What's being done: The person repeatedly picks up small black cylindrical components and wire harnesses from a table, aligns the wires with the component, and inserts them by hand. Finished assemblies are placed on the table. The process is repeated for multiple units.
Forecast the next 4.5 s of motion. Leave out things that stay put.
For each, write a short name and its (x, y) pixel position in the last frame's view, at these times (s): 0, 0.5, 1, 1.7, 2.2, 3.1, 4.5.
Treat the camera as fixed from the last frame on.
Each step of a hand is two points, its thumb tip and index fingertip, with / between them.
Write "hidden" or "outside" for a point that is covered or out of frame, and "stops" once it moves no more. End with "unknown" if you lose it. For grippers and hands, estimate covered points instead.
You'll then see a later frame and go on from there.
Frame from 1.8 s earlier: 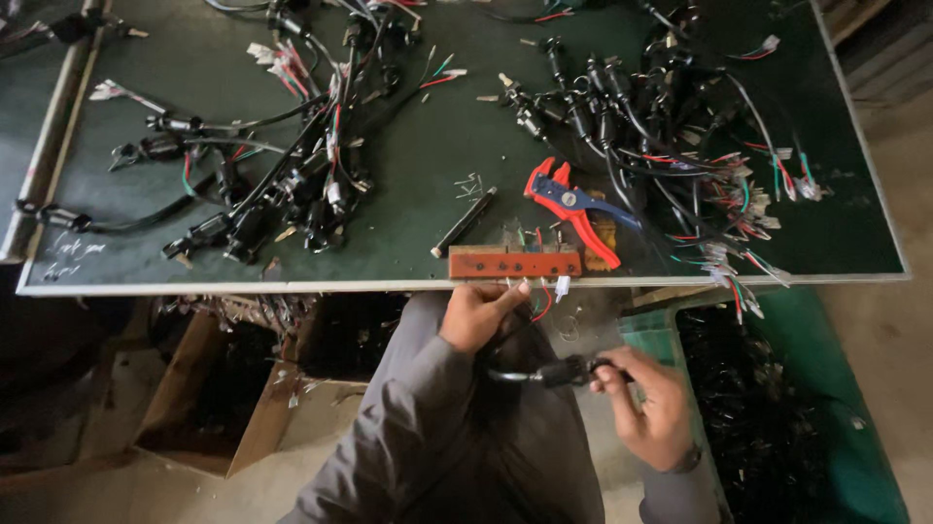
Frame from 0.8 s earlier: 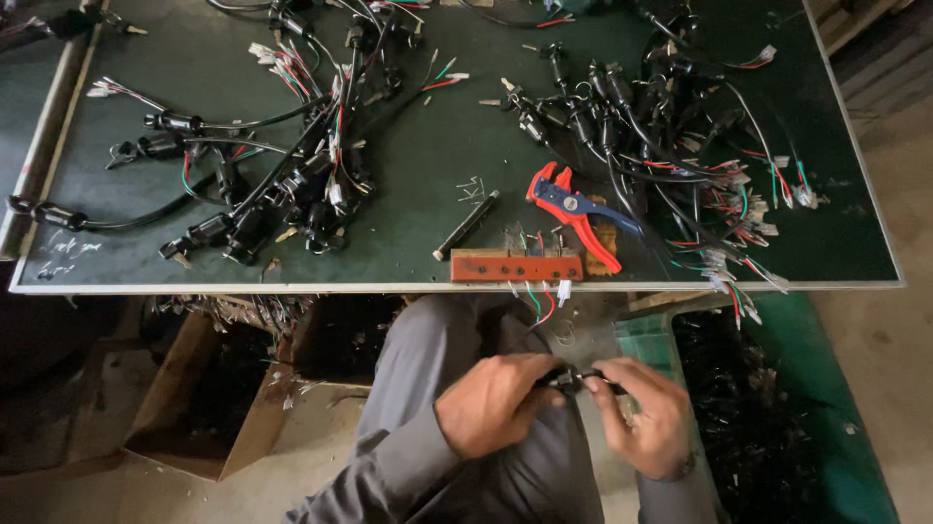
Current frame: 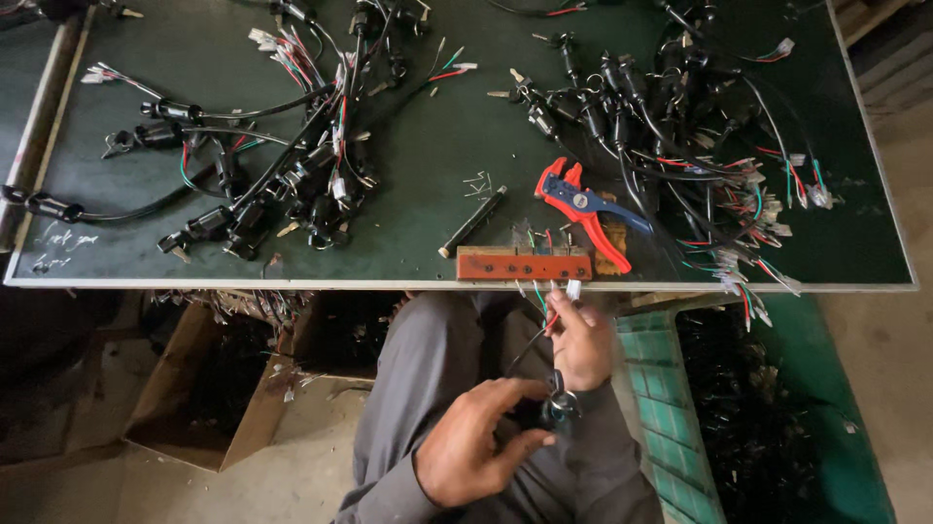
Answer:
black ignition switch with wire harness: (545, 410) (541, 407) (545, 407) (757, 141) (641, 135) stops
black ignition switch with wire harness: (172, 111) (172, 111) (172, 111) (172, 111) (172, 109) (473, 494) (499, 364)
left hand: (548, 443)/(546, 391) (541, 443)/(543, 393) (535, 432)/(547, 387) (440, 405)/(488, 331) (235, 138)/(229, 114) (469, 487)/(491, 455) (530, 363)/(536, 349)
right hand: (558, 294)/(555, 304) (567, 301)/(567, 298) (574, 395)/(583, 426) (730, 225)/(737, 208) (558, 375)/(558, 359) (673, 408)/(631, 413) (561, 372)/(553, 358)

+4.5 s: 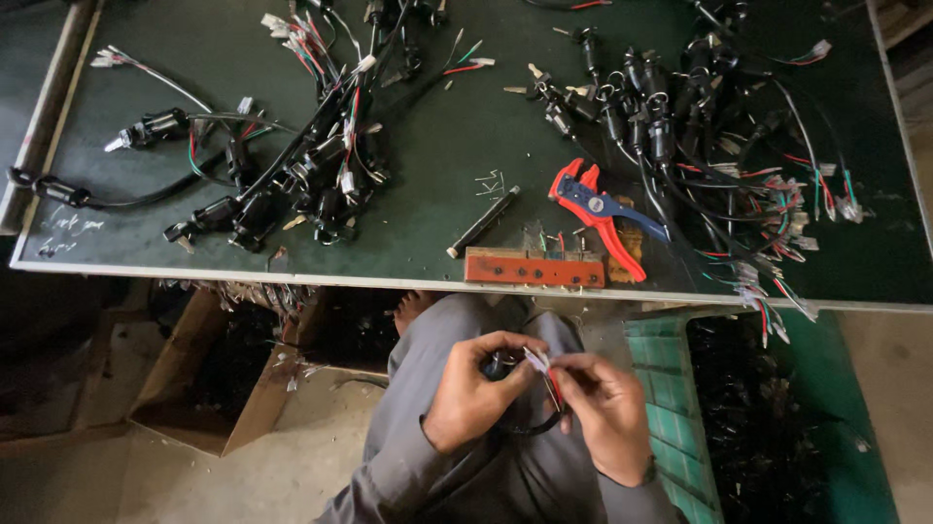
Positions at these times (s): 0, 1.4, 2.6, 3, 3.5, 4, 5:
black ignition switch with wire harness: (499, 367) (488, 306) stops
left hand: (531, 366)/(538, 352) (525, 300)/(526, 302) (533, 302)/(536, 314) (532, 303)/(533, 318) (530, 304)/(536, 315) (528, 295)/(532, 308) (529, 295)/(532, 306)
right hand: (563, 376)/(555, 361) (547, 304)/(556, 307) (555, 312)/(561, 313) (557, 307)/(563, 307) (552, 300)/(556, 299) (573, 296)/(576, 292) (557, 299)/(555, 295)

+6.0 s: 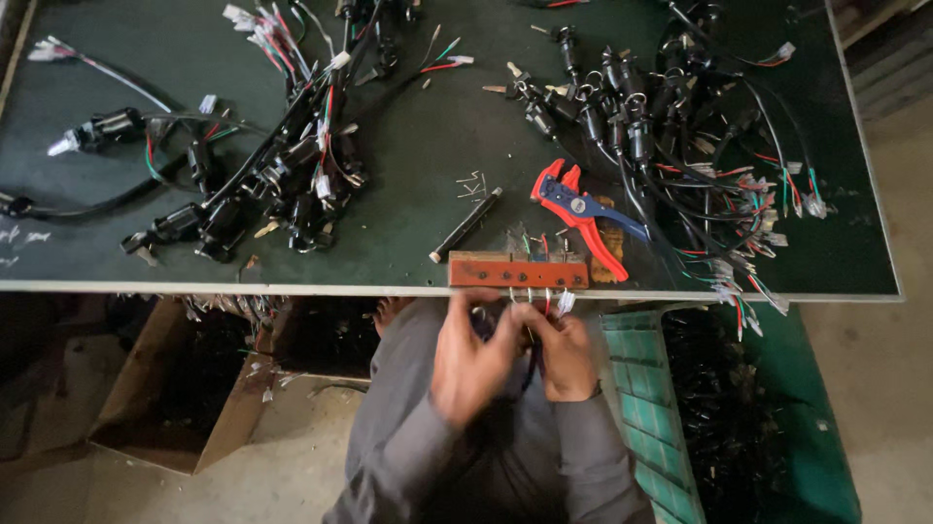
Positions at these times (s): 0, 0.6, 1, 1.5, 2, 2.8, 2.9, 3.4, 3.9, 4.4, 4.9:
black ignition switch with wire harness: (493, 323) (534, 402) (532, 403) (524, 404) (511, 391) (551, 417) (561, 437) (715, 137) hidden hidden hidden
black ignition switch with wire harness: (176, 223) (176, 223) (176, 223) (176, 223) (176, 223) (176, 223) (176, 223) (176, 223) (183, 207) (470, 464) (483, 396)
left hand: (519, 324)/(500, 301) (535, 426)/(545, 380) (532, 435)/(547, 398) (536, 426)/(557, 365) (525, 409)/(539, 369) (553, 449)/(565, 401) (558, 455)/(562, 402) (417, 320)/(422, 304) (209, 166)/(203, 173) (489, 489)/(483, 437) (528, 395)/(519, 392)
right hand: (527, 312)/(521, 312) (556, 415)/(555, 400) (556, 433)/(566, 414) (551, 413)/(553, 390) (590, 392)/(596, 381) (593, 375)/(578, 394) (600, 375)/(586, 387) (723, 247)/(720, 236) (464, 432)/(451, 425) (618, 370)/(576, 379) (545, 428)/(534, 396)

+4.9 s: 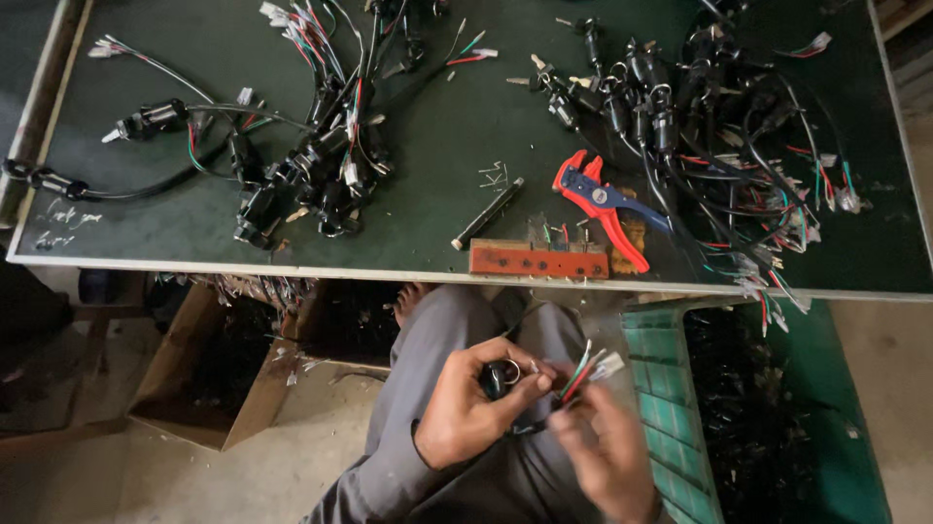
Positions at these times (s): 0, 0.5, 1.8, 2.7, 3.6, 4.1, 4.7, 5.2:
black ignition switch with wire harness: (497, 378) (512, 421) (499, 298) (506, 303) (503, 300) (503, 298) (502, 306) (529, 386)
left hand: (542, 380)/(533, 376) (555, 430)/(556, 417) (531, 290)/(528, 291) (542, 296)/(539, 306) (542, 292)/(537, 308) (542, 290)/(539, 308) (538, 307)/(527, 299) (539, 414)/(551, 371)
right hand: (557, 415)/(548, 383) (565, 443)/(558, 439) (559, 294)/(557, 284) (562, 293)/(572, 294) (575, 285)/(572, 294) (579, 284)/(580, 292) (552, 307)/(544, 307) (570, 371)/(565, 366)

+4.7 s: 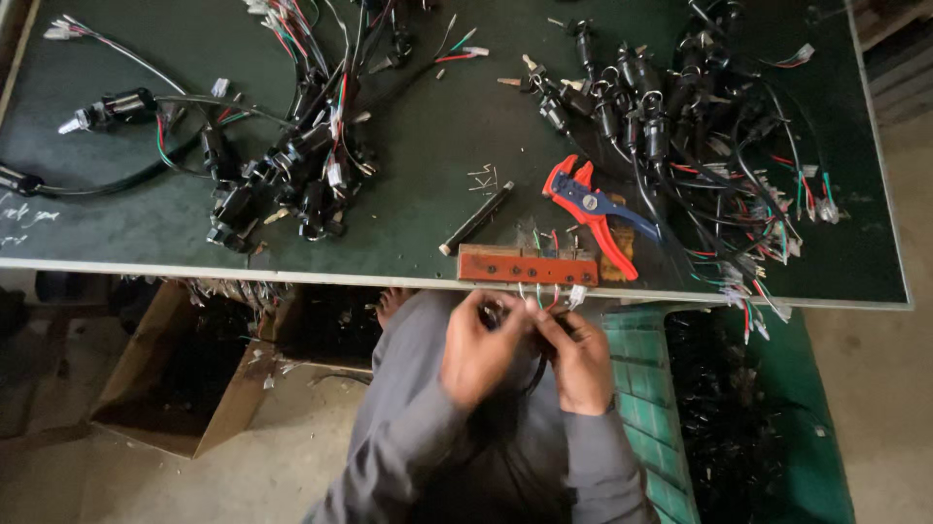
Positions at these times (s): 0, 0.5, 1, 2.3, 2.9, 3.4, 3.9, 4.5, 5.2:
black ignition switch with wire harness: (497, 316) (525, 397) (533, 398) (516, 386) (538, 406) (561, 403) (814, 453) (595, 51) (595, 51)
black ignition switch with wire harness: hidden hidden outside hidden hidden hidden hidden outside (512, 500)
left hand: (533, 317)/(522, 308) (535, 428)/(547, 384) (537, 413)/(547, 390) (524, 400)/(539, 370) (541, 411)/(557, 384) (560, 422)/(561, 390) (429, 320)/(441, 305) (346, 39)/(334, 39) (526, 491)/(545, 443)
right hand: (545, 316)/(538, 315) (564, 381)/(558, 375) (555, 425)/(566, 395) (626, 389)/(630, 372) (577, 404)/(590, 393) (604, 389)/(604, 391) (674, 312)/(669, 306) (630, 297)/(621, 281) (678, 394)/(638, 393)

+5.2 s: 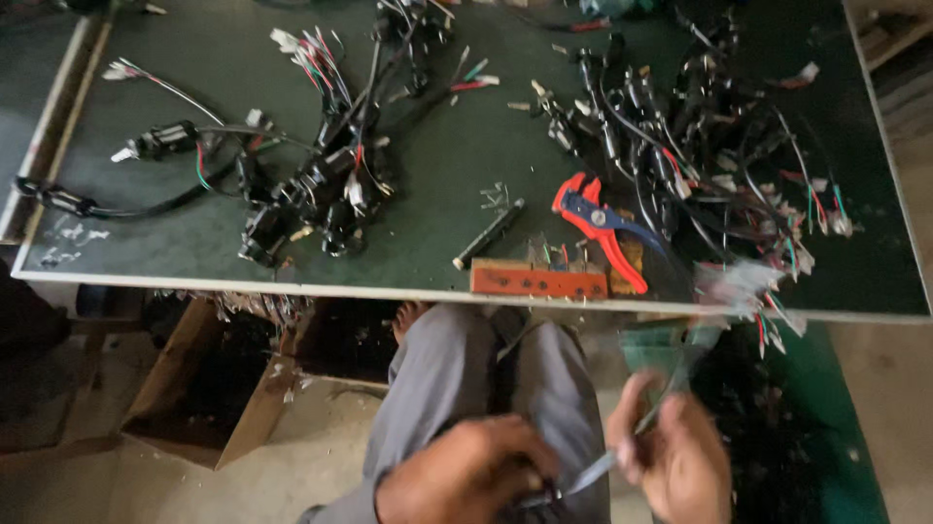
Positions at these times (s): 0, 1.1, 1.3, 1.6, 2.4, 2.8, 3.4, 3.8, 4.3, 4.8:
black ignition switch with wire harness: (518, 488) (583, 509) (517, 448) (507, 400) (524, 401) (519, 395) (505, 332) (501, 325) stops
left hand: (537, 489)/(557, 443) outside/(615, 496) (542, 477)/(540, 434) (543, 404)/(541, 379) (577, 406)/(578, 396) (564, 397)/(557, 394) (537, 330)/(538, 331) (533, 313)/(528, 315) (539, 310)/(538, 315) (544, 313)/(542, 324)
right hand: (693, 400)/(653, 399) (717, 385)/(676, 390) (725, 391)/(684, 388) (617, 411)/(589, 409) (594, 416)/(589, 403) (582, 442)/(578, 403) (563, 331)/(565, 342) (557, 312)/(560, 319) (565, 310)/(567, 306) (559, 316)/(572, 322)

